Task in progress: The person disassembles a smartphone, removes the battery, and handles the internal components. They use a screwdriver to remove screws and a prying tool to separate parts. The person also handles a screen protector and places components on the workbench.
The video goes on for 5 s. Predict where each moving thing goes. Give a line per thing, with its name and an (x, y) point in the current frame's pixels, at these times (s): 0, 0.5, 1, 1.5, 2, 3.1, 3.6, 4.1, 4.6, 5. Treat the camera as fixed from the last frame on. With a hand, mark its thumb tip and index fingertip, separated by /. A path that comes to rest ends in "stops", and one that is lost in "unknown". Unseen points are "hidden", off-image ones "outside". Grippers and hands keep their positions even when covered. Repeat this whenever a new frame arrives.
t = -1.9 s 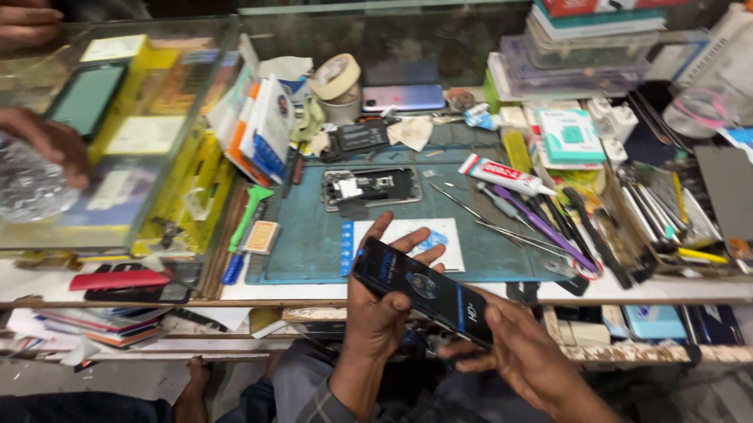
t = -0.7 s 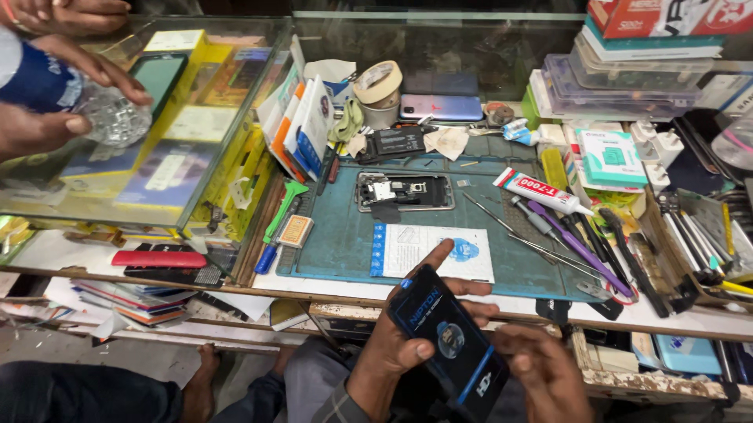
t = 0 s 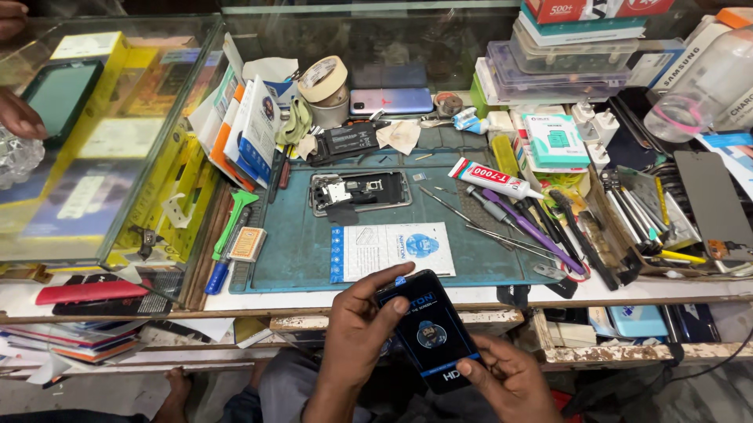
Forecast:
smartphone with exposed battery and screen film: (429, 331) (431, 332) (433, 331) (421, 322) (412, 312) (424, 300) (424, 298) (422, 294) (470, 283) (469, 314)
left hand: (408, 301)/(409, 266) (411, 299)/(415, 281) (407, 296)/(414, 282) (380, 278)/(387, 268) (372, 254)/(377, 238) (400, 258)/(409, 238) (404, 258)/(413, 235) (395, 250)/(379, 207) (388, 258)/(383, 215) (389, 305)/(405, 284)
right hand: (465, 363)/(456, 341) (465, 363)/(458, 341) (467, 363)/(461, 342) (460, 369)/(459, 320) (463, 360)/(451, 326) (449, 363)/(434, 327) (436, 356)/(428, 325) (442, 366)/(432, 315) (513, 308)/(506, 292) (512, 322)/(507, 307)

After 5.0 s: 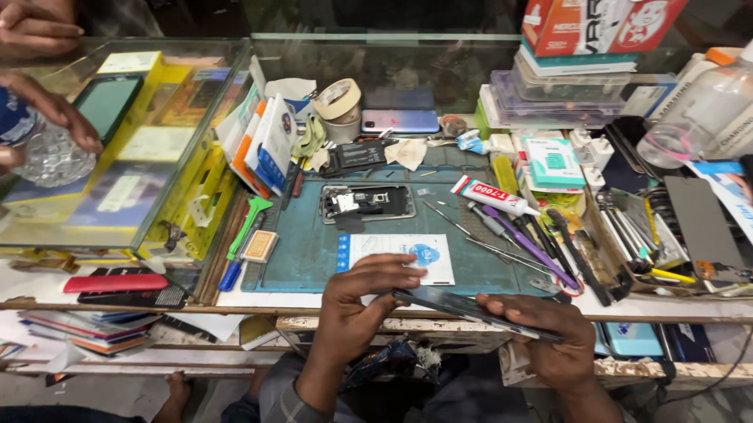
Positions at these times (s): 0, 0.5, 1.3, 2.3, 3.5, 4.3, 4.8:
smartphone with exposed battery and screen film: (473, 314) (458, 304) (421, 311) (410, 301) (415, 320) (396, 250) (385, 242)
left hand: (399, 300)/(414, 280) (391, 283)/(393, 247) (398, 303)/(398, 283) (387, 302)/(388, 291) (392, 323)/(397, 318) (364, 262)/(339, 225) (363, 260)/(340, 230)
right hand: (513, 326)/(509, 310) (506, 332)/(499, 314) (453, 358)/(454, 303) (451, 353)/(455, 284) (467, 317)/(447, 295) (414, 242)/(408, 229) (389, 241)/(382, 228)

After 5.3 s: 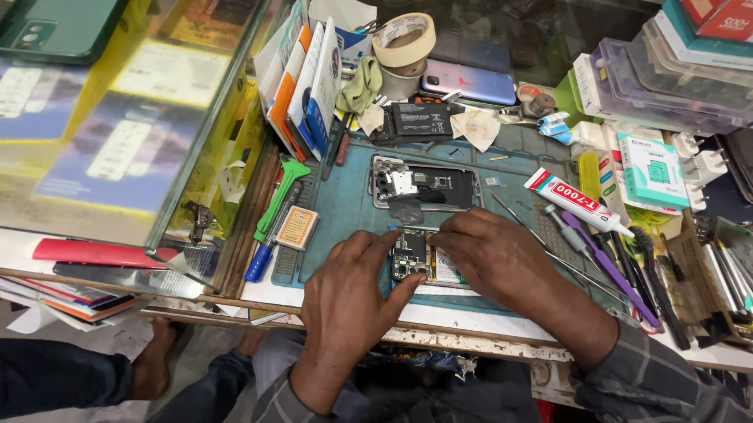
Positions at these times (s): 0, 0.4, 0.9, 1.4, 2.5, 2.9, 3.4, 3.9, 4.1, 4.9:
smartphone with exposed battery and screen film: (445, 258) (448, 260) (454, 265) (462, 270) (456, 255) (465, 263) (493, 280) stops
left hand: (421, 278)/(395, 232) (422, 280)/(395, 233) (423, 283)/(397, 236) (426, 299)/(407, 249) (441, 286)/(435, 264) (442, 284)/(440, 262) (465, 287)/(468, 268) (459, 291)/(466, 287) (457, 292)/(464, 290) (460, 295)/(463, 293)
right hand: (450, 260)/(433, 243) (450, 252)/(437, 240) (460, 259)/(450, 242) (477, 313)/(462, 243) (473, 306)/(461, 224) (471, 310)/(470, 221) (491, 248)/(473, 250) (487, 245)/(474, 252) (485, 251)/(468, 250) (485, 252)/(464, 251)

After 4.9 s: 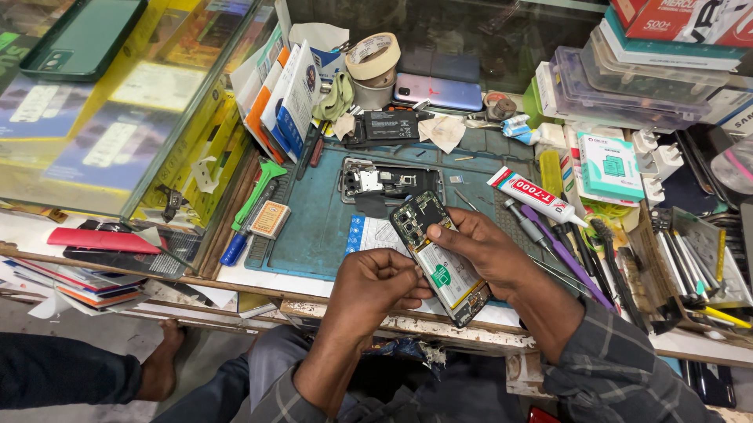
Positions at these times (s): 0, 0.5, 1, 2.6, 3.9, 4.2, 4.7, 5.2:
smartphone with exposed battery and screen film: (440, 258) (440, 258) (440, 258) (440, 257) (439, 256) (439, 257) (440, 255) (462, 219)
right hand: (433, 230)/(418, 232) (431, 232)/(416, 229) (431, 230)/(416, 230) (430, 231)/(417, 229) (430, 229)/(417, 228) (430, 229)/(416, 229) (430, 229)/(417, 228) (455, 216)/(447, 197)

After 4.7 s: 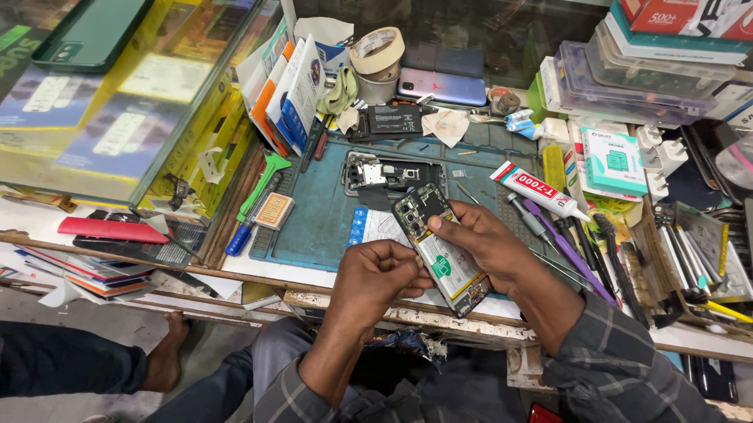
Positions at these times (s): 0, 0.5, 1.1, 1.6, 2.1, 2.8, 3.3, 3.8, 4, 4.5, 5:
smartphone with exposed battery and screen film: (442, 249) (466, 210) (409, 245) (410, 255) (416, 248) (409, 251) (418, 236) (404, 246) stops
left hand: (415, 262)/(420, 260) (377, 278)/(370, 261) (365, 289)/(357, 275) (366, 280)/(355, 269) (361, 276)/(356, 267) (368, 282)/(362, 267) (364, 282)/(361, 271) (361, 280)/(358, 269) (359, 281)/(357, 268) (357, 266)/(352, 257) (396, 174)/(395, 156)
right hand: (433, 224)/(420, 222) (457, 210)/(450, 192) (408, 272)/(397, 241) (405, 281)/(419, 250) (423, 268)/(436, 235) (426, 275)/(423, 217) (424, 240)/(426, 222) (416, 274)/(417, 247) (413, 278)/(416, 247) (507, 204)/(503, 185) (493, 185)/(493, 184)

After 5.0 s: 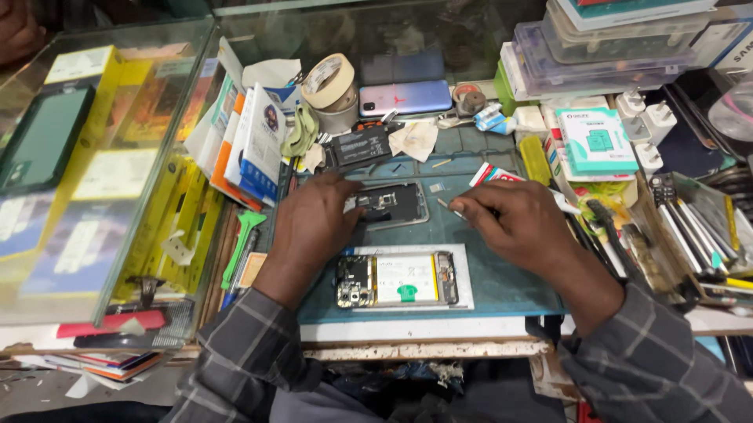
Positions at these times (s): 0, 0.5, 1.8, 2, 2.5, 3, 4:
small black speaker cover piece: (379, 201) (377, 202) (466, 213) (459, 214) (460, 220) (457, 222) (461, 265)
left hand: (361, 214)/(356, 196) (370, 210)/(364, 196) (423, 299)/(419, 266) (427, 336)/(431, 274) (430, 321)/(429, 278) (431, 320)/(431, 282) (437, 312)/(428, 277)
right hand: (457, 208)/(459, 204) (460, 209)/(459, 197) (460, 223)/(447, 192) (454, 223)/(443, 196) (453, 228)/(443, 202) (452, 231)/(443, 207) (463, 254)/(462, 243)

